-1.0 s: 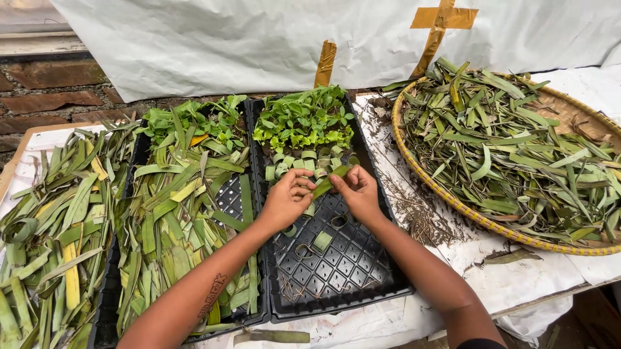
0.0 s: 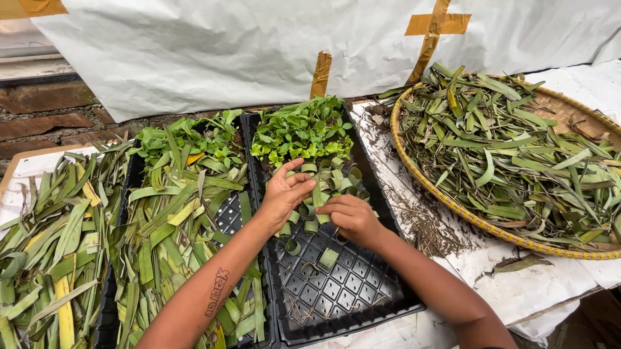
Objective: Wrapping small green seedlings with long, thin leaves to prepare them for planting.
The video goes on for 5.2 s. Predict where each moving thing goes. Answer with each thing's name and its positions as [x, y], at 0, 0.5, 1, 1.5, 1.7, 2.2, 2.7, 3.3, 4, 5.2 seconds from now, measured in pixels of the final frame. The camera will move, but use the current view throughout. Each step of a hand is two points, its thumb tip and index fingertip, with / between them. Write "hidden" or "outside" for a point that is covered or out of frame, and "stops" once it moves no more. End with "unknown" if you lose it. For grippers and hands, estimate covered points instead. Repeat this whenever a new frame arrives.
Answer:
short green leaf strip: [319, 201] [313, 208] [315, 224] [323, 195] [316, 198] [259, 238] [219, 232] [218, 237] [229, 232] [288, 208]
left hand: [314, 183]/[302, 161] [312, 188]/[300, 168] [319, 195]/[306, 173] [199, 182]/[184, 161] [169, 231]/[159, 223] [177, 248]/[163, 225] [162, 242]/[156, 226] [148, 253]/[140, 221] [213, 250]/[202, 213] [283, 199]/[280, 180]
right hand: [326, 212]/[337, 224] [333, 195]/[348, 213] [322, 203]/[333, 216] [341, 188]/[354, 206] [336, 192]/[353, 208] [273, 232]/[292, 234] [221, 260]/[226, 263] [233, 248]/[252, 253] [242, 224]/[260, 234] [296, 213]/[325, 210]

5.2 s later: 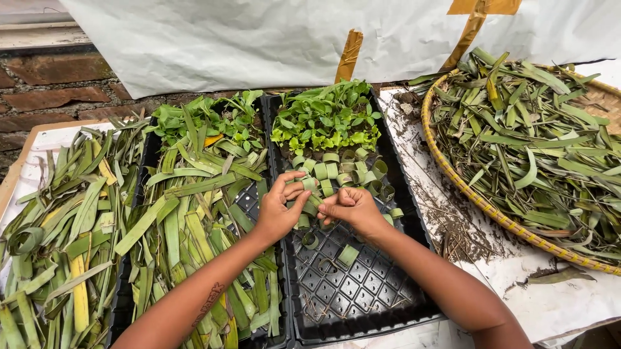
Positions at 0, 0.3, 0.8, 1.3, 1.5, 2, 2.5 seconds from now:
short green leaf strip: [312, 203] [324, 194] [321, 190] [308, 183] [310, 188] [334, 188] [331, 199]
left hand: [307, 193]/[305, 172] [317, 205]/[309, 172] [311, 203]/[316, 175] [302, 197]/[298, 170] [307, 197]/[290, 166] [334, 199]/[323, 175] [325, 194]/[313, 165]
right hand: [320, 208]/[352, 208] [326, 204]/[356, 204] [330, 202]/[359, 205] [316, 216]/[347, 232] [313, 218]/[341, 232] [338, 194]/[363, 210] [336, 210]/[367, 205]

